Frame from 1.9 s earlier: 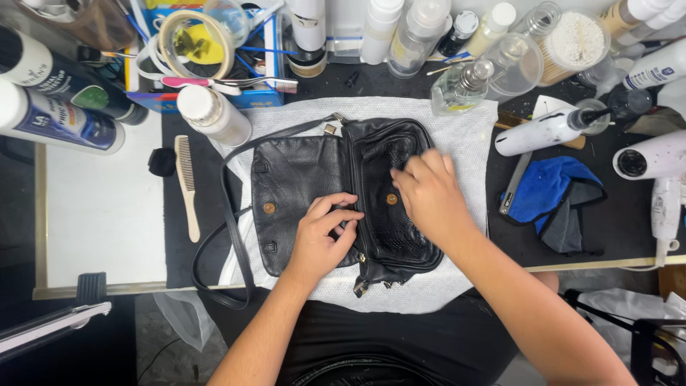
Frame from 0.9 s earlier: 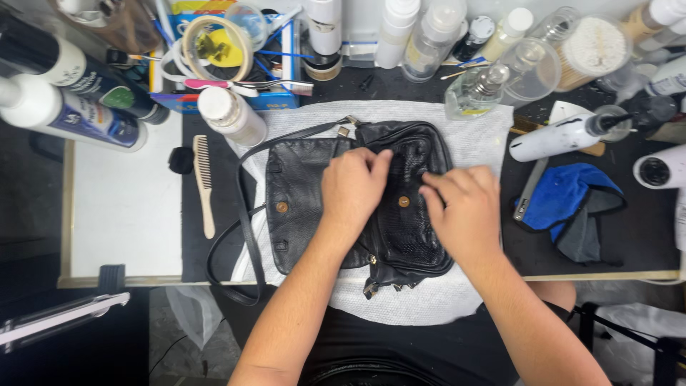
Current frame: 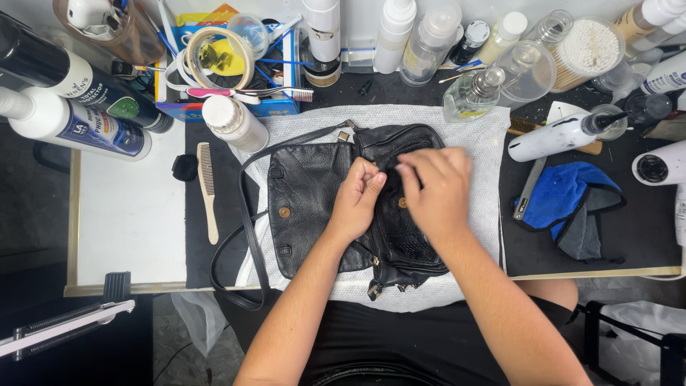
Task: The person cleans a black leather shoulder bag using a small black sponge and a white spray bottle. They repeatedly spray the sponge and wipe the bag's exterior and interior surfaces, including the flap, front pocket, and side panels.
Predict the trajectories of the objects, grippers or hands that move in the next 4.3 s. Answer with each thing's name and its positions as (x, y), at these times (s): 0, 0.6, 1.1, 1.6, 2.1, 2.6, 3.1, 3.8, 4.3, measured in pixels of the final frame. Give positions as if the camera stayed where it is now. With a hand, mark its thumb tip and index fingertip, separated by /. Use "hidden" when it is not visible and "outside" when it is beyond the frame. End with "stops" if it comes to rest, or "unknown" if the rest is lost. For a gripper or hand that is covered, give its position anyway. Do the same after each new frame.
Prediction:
small black sponge: (394, 172) hidden hidden (435, 146) (450, 206) (426, 173) (432, 174) hidden hidden
left hand: (383, 175)/(376, 180) (385, 179)/(377, 183) (373, 164)/(374, 172) (388, 164)/(377, 155) (393, 169)/(377, 140) (401, 175)/(384, 127) (412, 189)/(377, 129) (392, 159)/(400, 159) (383, 156)/(399, 160)
right hand: (402, 168)/(405, 162) (418, 141)/(420, 134) (422, 156)/(424, 146) (443, 149)/(445, 139) (429, 199)/(434, 193) (429, 181)/(435, 171) (445, 180)/(448, 172) (431, 177)/(436, 172) (434, 180)/(439, 175)

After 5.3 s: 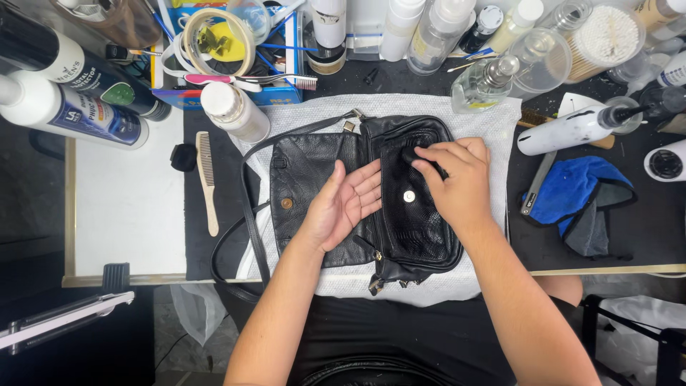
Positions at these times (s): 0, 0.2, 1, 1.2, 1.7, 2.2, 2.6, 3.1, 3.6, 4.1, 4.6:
left hand: (336, 162)/(380, 164) (345, 161)/(370, 158) (386, 225)/(367, 212) (386, 226)/(368, 212) (386, 229)/(366, 216) (388, 228)/(367, 223) (396, 232)/(376, 226) (394, 228)/(373, 224) (386, 224)/(368, 216) stops
right hand: (414, 164)/(418, 149) (395, 189)/(392, 179) (427, 183)/(422, 177) (422, 199)/(422, 192) (399, 195)/(397, 190) (389, 173)/(391, 168) (418, 250)/(420, 238) (430, 183)/(430, 174) (424, 203)/(426, 198) (424, 198)/(423, 194) (407, 216)/(408, 208)

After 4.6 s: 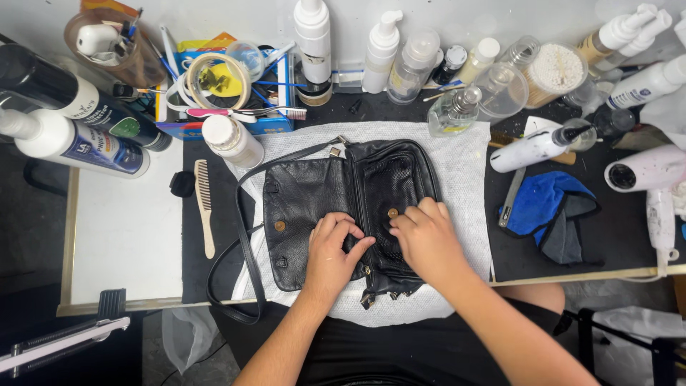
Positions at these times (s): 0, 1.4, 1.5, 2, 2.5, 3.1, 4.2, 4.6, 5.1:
left hand: (373, 242)/(358, 236) (373, 241)/(370, 227) (373, 240)/(370, 226) (372, 241)/(367, 227) (373, 242)/(367, 227) (374, 225)/(356, 201) (378, 214)/(390, 195) (391, 232)/(402, 208) (404, 240)/(394, 253)
right hand: (393, 233)/(393, 226) (423, 273)/(412, 268) (441, 276)/(431, 268) (416, 217)/(413, 213) (418, 226)/(413, 216) (424, 199)/(426, 193) (488, 212)/(485, 205) stops

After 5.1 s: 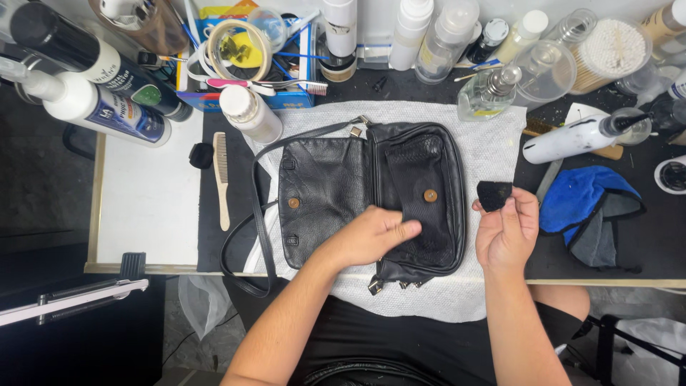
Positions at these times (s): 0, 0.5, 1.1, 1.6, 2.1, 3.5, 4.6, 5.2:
small black sponge: (493, 195) (451, 234) hidden hidden hidden hidden (471, 187) (500, 175)
left hand: (419, 228)/(407, 240) (411, 179)/(420, 199) (403, 178)/(417, 198) (411, 177)/(422, 197) (388, 188)/(409, 200) (412, 242)/(422, 194) (419, 143)/(422, 129) (450, 135)/(429, 124)
right hand: (512, 200)/(512, 192) (459, 251)/(463, 240) (421, 270)/(409, 245) (408, 260)/(402, 243) (462, 242)/(460, 231) (452, 194)/(453, 186) (448, 178)/(447, 168) (458, 164)/(462, 151)

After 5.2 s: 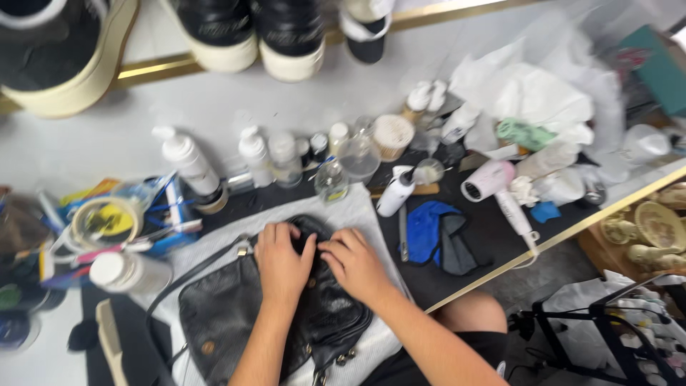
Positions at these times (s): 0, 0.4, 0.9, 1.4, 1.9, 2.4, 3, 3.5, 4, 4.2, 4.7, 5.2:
black leather shoulder bag: (274, 306) (289, 291) (279, 308) (279, 309) (278, 314) (279, 310) (277, 310) (278, 310) (268, 306) (267, 308) (265, 305) (267, 311)
small black sponge: (361, 251) (373, 241) (361, 251) stops
left hand: (313, 238)/(295, 236) (326, 240)/(315, 255) (322, 245)/(306, 254) (314, 241)/(301, 245) (305, 243)/(296, 252) (279, 265)/(266, 263) (297, 263)/(272, 259) (296, 270)/(316, 263) (274, 261)/(307, 254) (268, 257)/(296, 246) (262, 256)/(294, 248) (262, 259)/(297, 251)
right hand: (326, 256)/(324, 246) (374, 247)/(375, 241) (360, 259)/(364, 248) (363, 262)/(363, 254) (360, 292)/(361, 276) (367, 293)/(368, 275) (368, 287)/(368, 268) (369, 283)/(365, 268) (360, 284)/(354, 264) (359, 288)/(349, 264) (319, 227)/(308, 209) (315, 235)/(302, 222)

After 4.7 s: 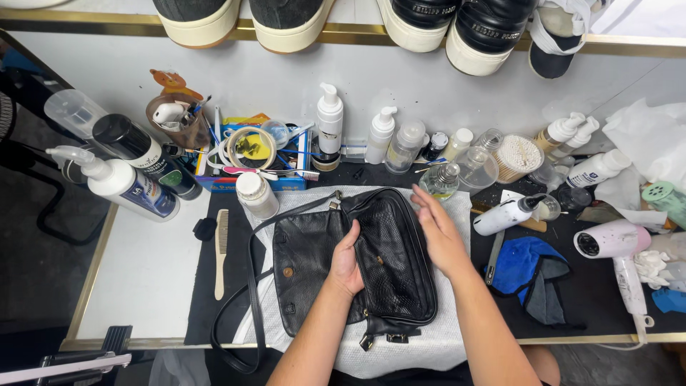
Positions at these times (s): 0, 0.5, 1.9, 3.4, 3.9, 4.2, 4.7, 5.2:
black leather shoulder bag: (355, 263) (357, 268) (371, 261) stops
small black sponge: (457, 251) (457, 251) (477, 257) (458, 270) (451, 262) (426, 265) (427, 254) (427, 240)
white bottle with black nozzle: (504, 216) (504, 216) (504, 216) (504, 216) (504, 216) (491, 217) (484, 230) (514, 234)
left hand: (357, 220)/(389, 224) (357, 222)/(392, 227) (443, 287)/(440, 251) (445, 259)/(451, 265) (446, 269)/(446, 247) (429, 282)/(427, 247) (428, 269)/(423, 237) (425, 258)/(424, 223)
right hand: (422, 212)/(414, 192) (411, 218)/(401, 202) (494, 265)/(484, 247) (467, 275)/(467, 259) (526, 247)/(484, 230) (511, 236)/(466, 213) (508, 232)/(488, 217) (518, 244)/(523, 219)

